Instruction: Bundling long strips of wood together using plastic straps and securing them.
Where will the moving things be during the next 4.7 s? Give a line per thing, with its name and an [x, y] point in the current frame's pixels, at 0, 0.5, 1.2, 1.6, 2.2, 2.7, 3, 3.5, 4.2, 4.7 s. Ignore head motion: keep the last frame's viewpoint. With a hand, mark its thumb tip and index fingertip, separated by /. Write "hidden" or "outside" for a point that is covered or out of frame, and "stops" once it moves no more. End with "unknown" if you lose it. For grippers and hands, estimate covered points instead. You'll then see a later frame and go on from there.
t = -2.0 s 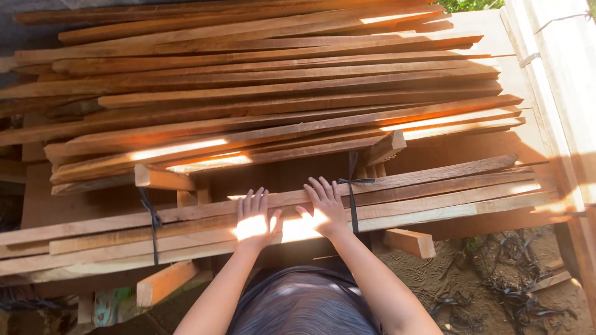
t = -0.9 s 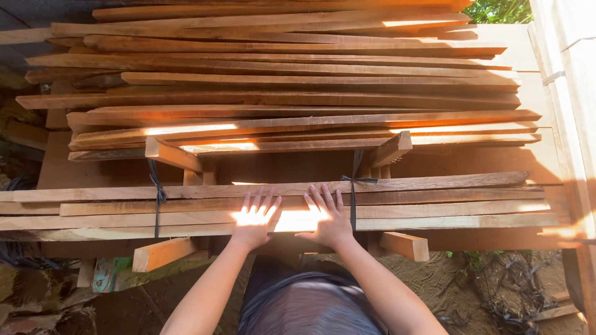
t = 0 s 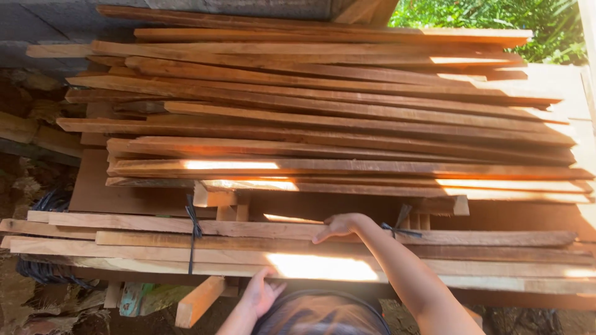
bundle of wood strips tied with two black straps: [293, 249] [297, 247] [290, 264] [317, 276] [306, 269] [306, 270] [309, 276] [298, 284] [281, 271] [277, 279]
left hand: [270, 272]/[268, 274] [272, 270]/[266, 272] [297, 302]/[297, 301] [406, 242]/[390, 242] [410, 238]/[385, 234] [430, 246]/[393, 239] [421, 257]/[412, 250] [261, 287]/[275, 309] [198, 264]/[235, 255] [209, 266]/[238, 261]
right hand: [316, 242]/[327, 226] [317, 249]/[331, 226] [318, 285]/[333, 258] [391, 310]/[386, 318] [454, 270]/[417, 268] [444, 262]/[407, 251] [435, 277]/[402, 273] [296, 286]/[296, 268] [226, 257]/[249, 252] [239, 255]/[256, 231]

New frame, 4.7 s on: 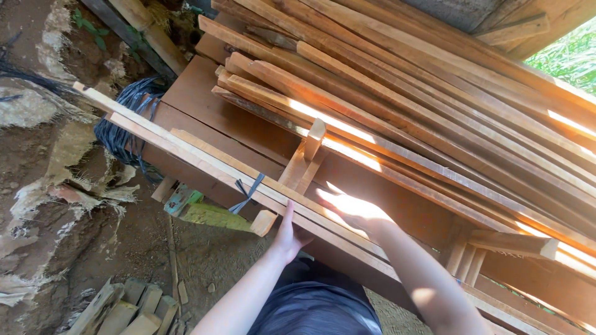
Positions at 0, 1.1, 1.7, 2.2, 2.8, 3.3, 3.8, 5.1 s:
bundle of wood strips tied with two black straps: [340, 235] [355, 213] [360, 207] [355, 211] [365, 214] [369, 217] [365, 214] [341, 207]
left hand: [290, 193]/[300, 205] [314, 196]/[320, 202] [318, 182]/[320, 208] [383, 272]/[402, 228] [413, 263]/[421, 222] [449, 241]/[407, 227] [447, 241]/[411, 220] [308, 178]/[310, 201]
right hand: [319, 196]/[327, 187] [371, 197]/[387, 218] [389, 191]/[393, 190] [434, 283]/[404, 276] [443, 260]/[416, 252] [443, 265]/[420, 256] [443, 265]/[420, 255] [347, 204]/[355, 201]

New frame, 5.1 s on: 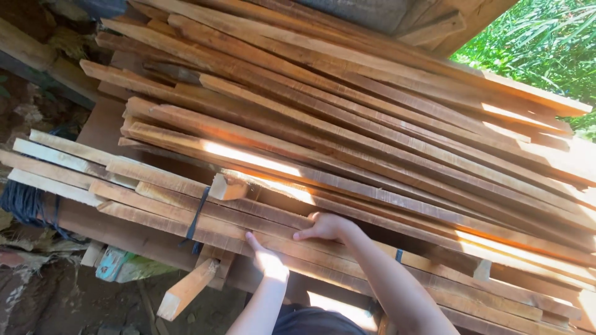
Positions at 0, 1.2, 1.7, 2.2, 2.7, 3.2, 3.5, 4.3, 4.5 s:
bundle of wood strips tied with two black straps: [291, 244] [290, 274] [289, 263] [308, 303] [321, 305] [311, 299] [302, 303] [283, 286] [283, 287]
left hand: [249, 222]/[261, 239] [228, 287]/[258, 271] [257, 260]/[273, 259] [377, 302]/[378, 310] [453, 319]/[409, 299] [443, 312]/[404, 291] [390, 329]/[389, 306] [218, 273]/[249, 261] [218, 271]/[248, 261]
right hand: [296, 240]/[310, 227] [296, 301]/[315, 257] [305, 300]/[317, 270] outside outside/[423, 321] [462, 330]/[415, 310] outside [236, 281]/[255, 250] [235, 277]/[250, 271]

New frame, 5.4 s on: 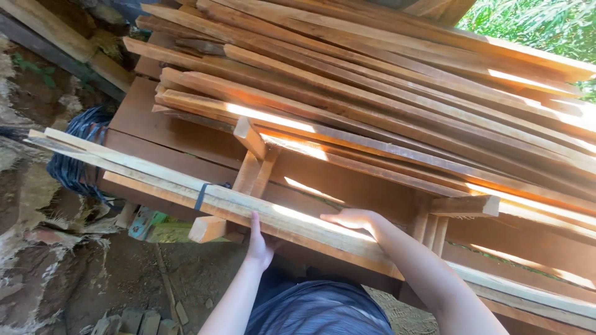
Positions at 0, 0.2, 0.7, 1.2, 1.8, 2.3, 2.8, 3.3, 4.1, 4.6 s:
bundle of wood strips tied with two black straps: [303, 233] [306, 230] [311, 221] [324, 205] [324, 198] [324, 206] [328, 210] [328, 213] [322, 199] [316, 203]
left hand: [250, 205]/[265, 213] [256, 216]/[274, 214] [261, 208]/[273, 209] [280, 201]/[288, 202] [286, 179]/[288, 202] [383, 214]/[377, 196] [406, 210]/[373, 211] [406, 214]/[368, 210] [276, 208]/[249, 210] [265, 193]/[283, 207]
right hand: [322, 215]/[335, 228] [327, 216]/[334, 220] [333, 206]/[332, 216] [340, 189]/[366, 203] [353, 185]/[358, 182] [414, 258]/[391, 255] [437, 254]/[411, 251] [441, 255]/[419, 250] [342, 195]/[348, 185] [287, 189]/[308, 188]

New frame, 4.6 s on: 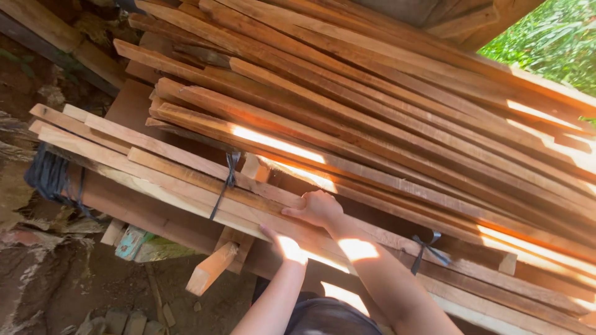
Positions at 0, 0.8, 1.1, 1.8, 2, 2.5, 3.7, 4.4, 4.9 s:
bundle of wood strips tied with two black straps: [312, 228] [309, 226] [306, 224] [310, 228] [313, 234] [334, 256] outside outside outside
left hand: [260, 218]/[277, 228] [259, 213]/[270, 226] [259, 215]/[268, 227] [257, 229]/[270, 229] [255, 237]/[269, 233] [254, 273]/[263, 266] outside outside outside
right hand: [282, 213]/[304, 210] [278, 209]/[294, 204] [332, 224]/[339, 211] [354, 231]/[358, 226] [356, 234]/[361, 232] [391, 266]/[406, 247] outside outside outside

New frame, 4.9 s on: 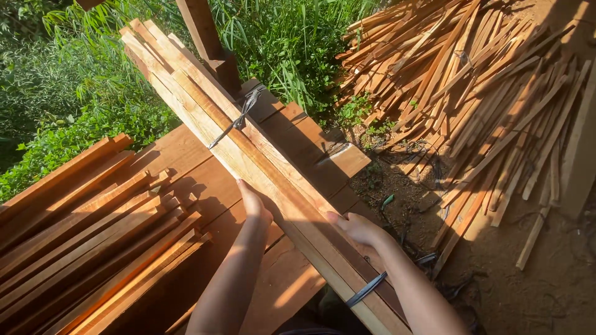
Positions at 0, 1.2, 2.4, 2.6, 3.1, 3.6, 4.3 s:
bundle of wood strips tied with two black straps: [291, 205] [283, 178] [273, 193] [272, 192] [273, 190] [278, 183] [278, 187]
left hand: [235, 173]/[249, 190] [257, 172]/[254, 174] [286, 237]/[299, 239] [285, 235]/[298, 238] [284, 233]/[298, 236] [258, 206]/[273, 203] [258, 206]/[270, 204]
right hand: [328, 217]/[344, 222] [320, 190]/[332, 197] [332, 221]/[323, 222] [331, 222]/[321, 219] [326, 224]/[326, 214] [310, 198]/[318, 190] [304, 187]/[308, 181]

